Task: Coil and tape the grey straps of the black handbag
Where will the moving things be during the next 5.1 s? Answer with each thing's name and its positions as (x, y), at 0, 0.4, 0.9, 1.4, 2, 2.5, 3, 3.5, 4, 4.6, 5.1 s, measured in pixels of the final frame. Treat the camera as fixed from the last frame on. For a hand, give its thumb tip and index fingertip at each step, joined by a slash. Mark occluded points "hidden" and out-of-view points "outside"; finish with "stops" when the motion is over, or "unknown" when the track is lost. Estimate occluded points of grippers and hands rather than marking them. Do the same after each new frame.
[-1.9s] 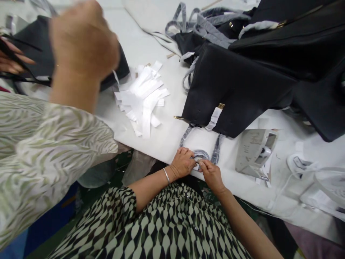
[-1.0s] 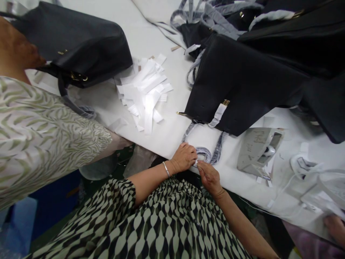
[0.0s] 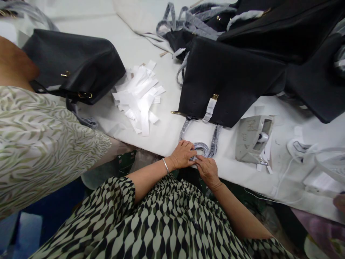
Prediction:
small white paper strip: (195, 158) (197, 158) (197, 157) (197, 157) (196, 156) (196, 158) (197, 157) (197, 157) (200, 155) (214, 138) (209, 127)
left hand: (195, 162)/(194, 155) (196, 162)/(194, 155) (194, 160)/(197, 154) (194, 159)/(198, 154) (194, 158)/(198, 153) (194, 159)/(197, 154) (197, 162)/(196, 153) (194, 161)/(195, 154) (198, 160)/(198, 155) (215, 144)/(209, 141) (215, 131)/(210, 132)
right hand: (199, 163)/(196, 160) (198, 161)/(200, 149) (221, 162)/(219, 153) unknown

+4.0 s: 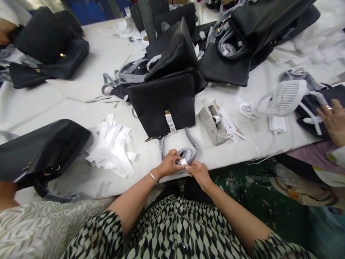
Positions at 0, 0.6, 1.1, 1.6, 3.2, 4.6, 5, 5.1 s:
black handbag with grey straps: (164, 104) (164, 104) (164, 104) (164, 104) outside (209, 14) stops
small white paper strip: (183, 162) (176, 145) (168, 139) (182, 146) hidden hidden hidden hidden
left hand: (184, 167)/(183, 163) (176, 149)/(176, 148) (171, 140)/(172, 142) (186, 149)/(181, 149) unknown
right hand: (185, 166)/(188, 168) (181, 147)/(183, 153) (178, 140)/(181, 146) (181, 145)/(178, 146) unknown

